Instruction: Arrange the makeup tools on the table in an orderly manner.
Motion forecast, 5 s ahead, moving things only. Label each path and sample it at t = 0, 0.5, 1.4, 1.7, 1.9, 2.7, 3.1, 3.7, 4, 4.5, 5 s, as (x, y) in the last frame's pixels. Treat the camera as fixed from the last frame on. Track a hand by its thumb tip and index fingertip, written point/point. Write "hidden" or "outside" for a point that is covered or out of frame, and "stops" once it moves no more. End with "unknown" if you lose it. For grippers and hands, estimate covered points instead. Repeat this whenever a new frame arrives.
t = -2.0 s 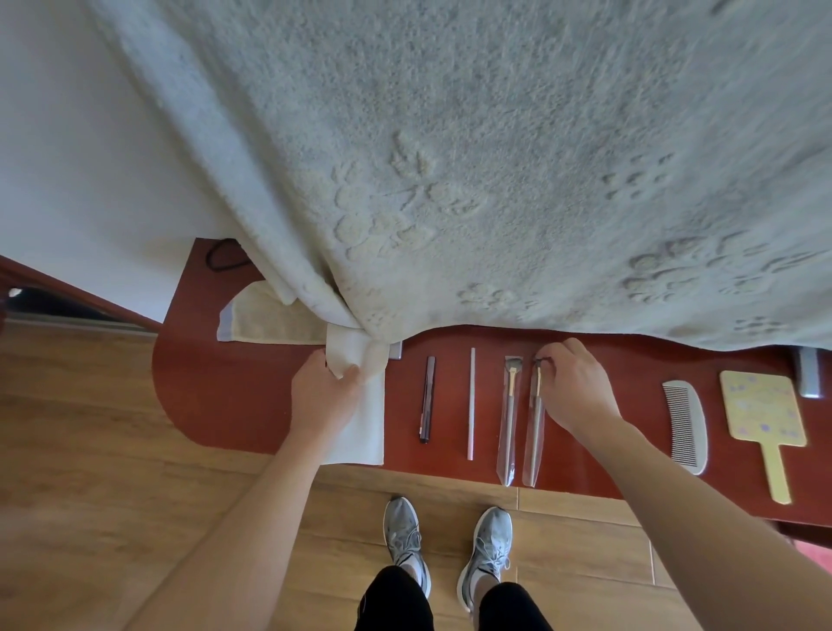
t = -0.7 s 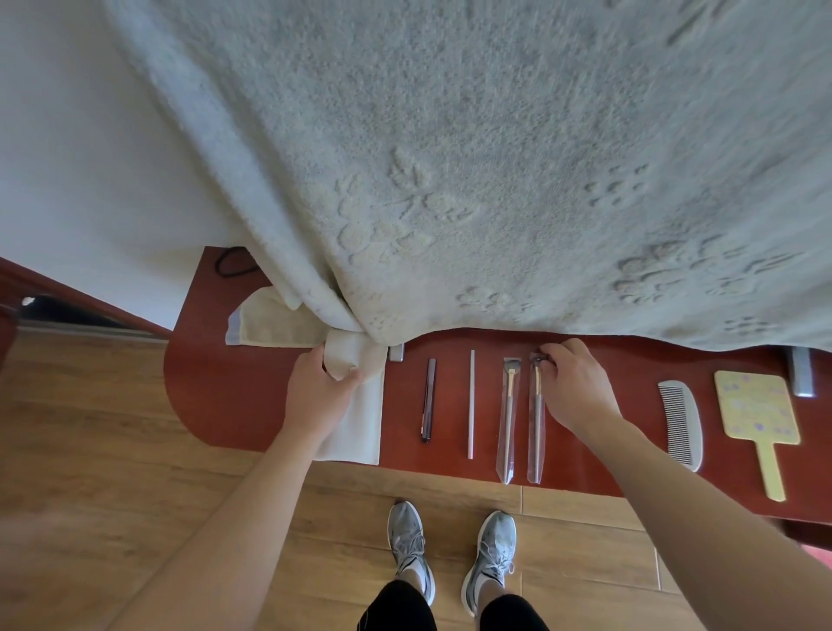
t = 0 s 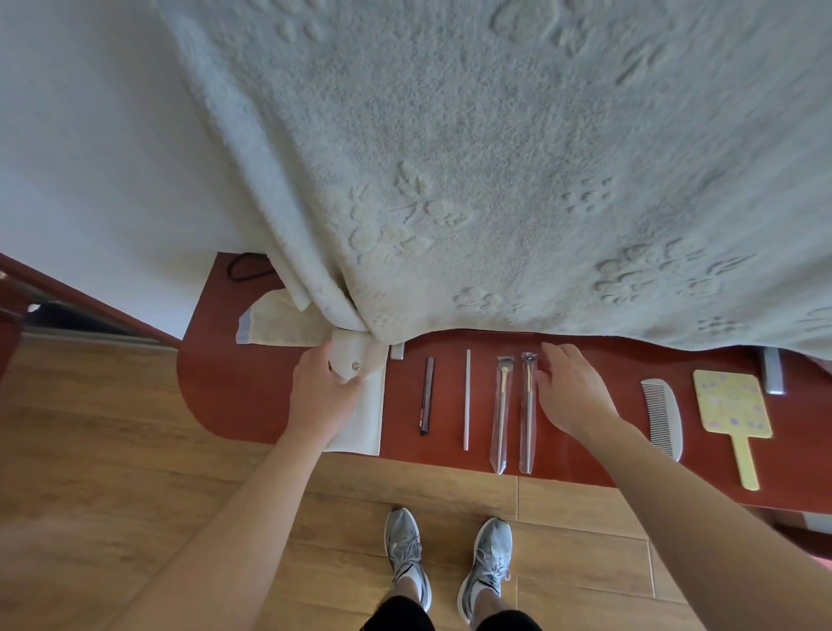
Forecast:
cream makeup pouch with snap flap: (360, 399) (373, 374) (344, 385) stops
black makeup pen: (426, 402) (426, 402) (432, 394) (433, 404) (432, 403) (437, 419) (435, 403) (433, 397) (432, 395) (442, 407) (442, 407)
small dark pen cap: (429, 368) (429, 368) (431, 361) (431, 366) (428, 362) (412, 346) (405, 403) (407, 399) (407, 396) (408, 401) hidden
thin white makeup pencil: (467, 402) (467, 402) (467, 402) (467, 402) (467, 402) (467, 402) (467, 402) (467, 402) (467, 402) (459, 385) (466, 397)
left hand: (364, 372)/(342, 341) (380, 379)/(381, 347) (435, 357)/(431, 348) (437, 358)/(437, 355) (433, 354)/(435, 359) (418, 339)/(421, 347) (417, 401)/(412, 395) (418, 396)/(413, 387) (420, 393)/(415, 384) (407, 398)/(405, 383) (467, 356)/(461, 347)
right hand: (540, 367)/(547, 342) (465, 395)/(469, 375) (425, 407)/(430, 411) (428, 414)/(431, 414) (430, 413)/(432, 416) (441, 437)/(443, 438) (431, 414)/(439, 417) (425, 408)/(435, 411) (433, 404)/(445, 410) (467, 401)/(467, 400) (472, 416)/(468, 417)

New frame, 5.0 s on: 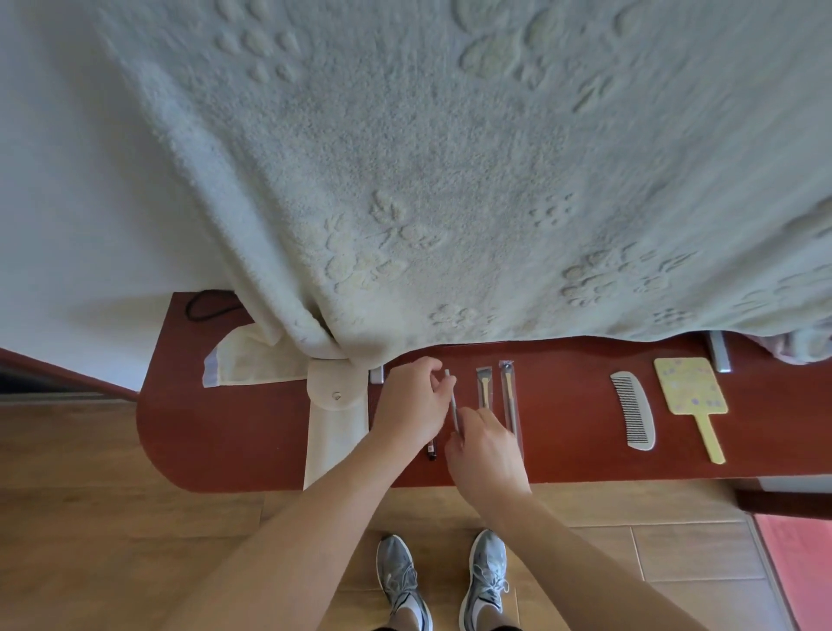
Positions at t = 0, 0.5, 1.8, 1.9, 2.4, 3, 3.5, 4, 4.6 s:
thin white makeup pencil: (455, 414) (453, 421) (454, 409) (454, 410) (454, 409) (452, 396) (456, 420) stops
small white pencil cap: (447, 376) hidden (400, 388) stops
left hand: (449, 372)/(441, 363) (441, 372)/(445, 367) (408, 385)/(406, 373) (408, 386)/(406, 374) (409, 386)/(405, 372) (397, 394)/(397, 374) (386, 403)/(381, 379) (425, 407)/(415, 366) (567, 437)/(547, 390)
right hand: (460, 431)/(456, 433) (456, 434)/(453, 431) (455, 415)/(456, 420) (454, 415)/(457, 419) (452, 415)/(457, 417) (445, 421)/(447, 400) (455, 430)/(458, 397) (514, 431)/(518, 387) (688, 461)/(680, 417)

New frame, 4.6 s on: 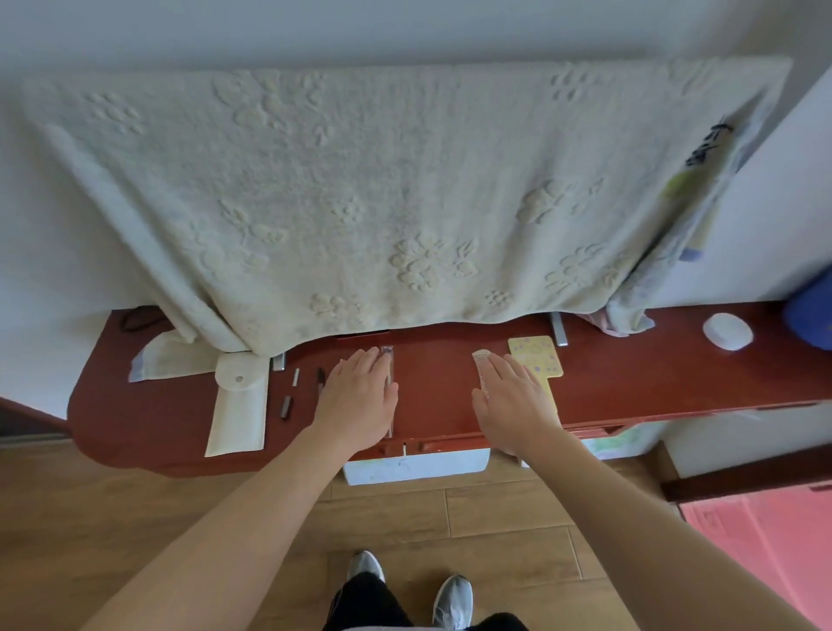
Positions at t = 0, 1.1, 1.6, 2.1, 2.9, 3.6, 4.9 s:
left hand: (392, 378)/(386, 350) (633, 382)/(616, 353) (681, 344)/(666, 324) (738, 332)/(714, 311) (721, 336)/(697, 311) (732, 348)/(698, 329) (730, 349)/(701, 325)
right hand: (477, 387)/(480, 361) (745, 402)/(740, 372) (797, 369)/(791, 356) outside (783, 335)/(766, 308) (745, 349)/(729, 325) (745, 315)/(729, 306)

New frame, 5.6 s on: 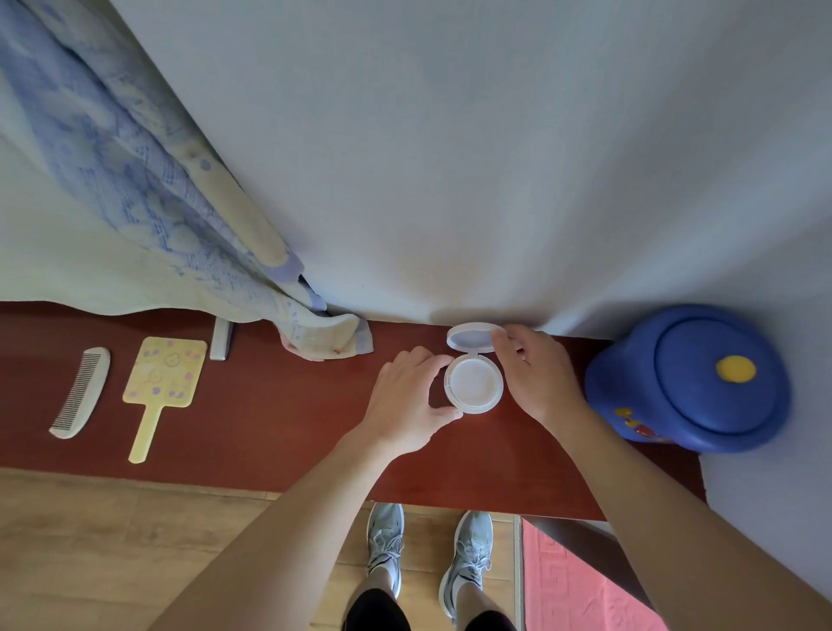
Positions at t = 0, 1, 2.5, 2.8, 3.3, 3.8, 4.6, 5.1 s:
left hand: (461, 408)/(453, 358) (421, 400)/(408, 345) (263, 486)/(261, 434) (167, 483)/(178, 422) outside/(50, 441) outside outside outside
right hand: (499, 332)/(491, 345) (513, 385)/(524, 355) (530, 552)/(550, 501) (439, 561)/(472, 513) (256, 603)/(327, 516) (92, 614)/(172, 517) outside outside

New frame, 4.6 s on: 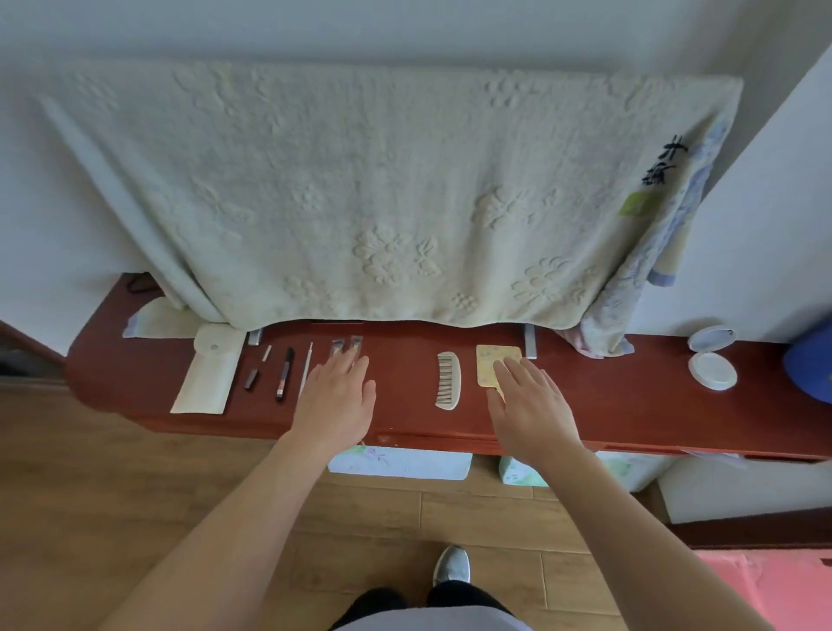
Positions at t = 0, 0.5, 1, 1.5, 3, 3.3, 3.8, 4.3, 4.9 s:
makeup brush in clear sleeve (rounded tip): (355, 345) (355, 345) (355, 345) (351, 376) (366, 370) (366, 371) (364, 368) (360, 357) (360, 357)
makeup brush in clear sleeve (angled tip): (337, 347) (337, 347) (337, 347) (331, 377) (346, 370) (346, 370) (345, 369) (343, 352) (343, 352)
left hand: (371, 378)/(364, 356) (311, 363)/(311, 338) (318, 400)/(326, 368) (321, 412)/(331, 375) (340, 406)/(348, 369) (341, 406)/(348, 369) (341, 406)/(347, 369) (303, 402)/(309, 367) (276, 407)/(287, 375)
right hand: (495, 388)/(497, 368) (400, 371)/(409, 351) (340, 402)/(347, 374) (341, 411)/(348, 387) (357, 409)/(363, 384) (357, 412)/(363, 388) (355, 407)/(362, 382) (337, 403)/(343, 378) (301, 411)/(306, 385)

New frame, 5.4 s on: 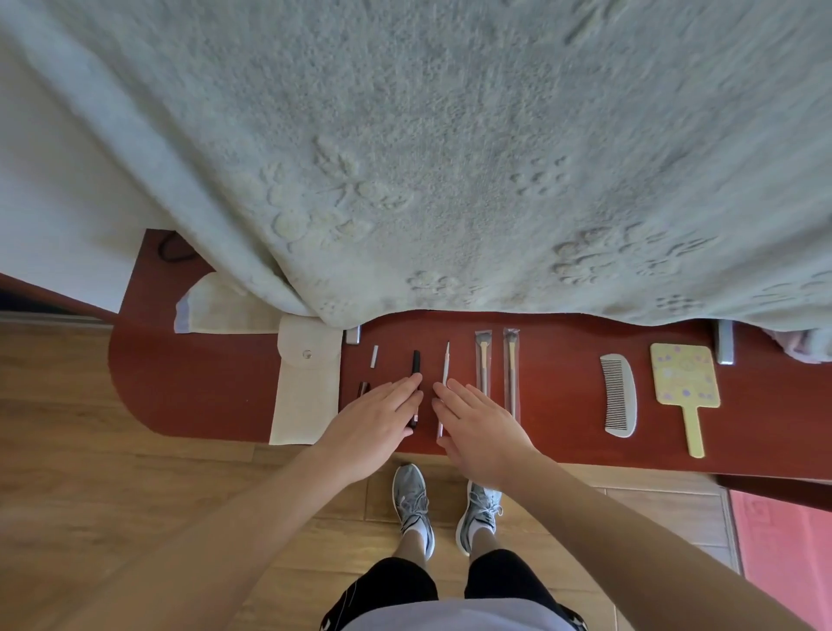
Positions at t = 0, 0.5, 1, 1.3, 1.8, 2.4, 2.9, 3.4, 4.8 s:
black makeup pen: (416, 385) (435, 387) (439, 387) (437, 386) (437, 387) (439, 386) (434, 366) stops
thin white makeup pencil: (443, 384) (458, 382) (460, 382) (460, 382) (459, 381) (458, 381) (458, 363) stops
left hand: (406, 435)/(414, 395) (425, 436)/(432, 395) (429, 433)/(437, 391) (429, 430)/(435, 390) (428, 433)/(434, 392) (433, 427)/(439, 386) (401, 432)/(401, 387) (355, 424)/(363, 382) (363, 424)/(370, 401)
right hand: (440, 437)/(437, 399) (454, 433)/(447, 391) (456, 433)/(448, 393) (456, 435)/(450, 394) (455, 432)/(449, 391) (456, 431)/(446, 387) (445, 434)/(437, 385) (394, 423)/(394, 376) (392, 395)/(385, 362)

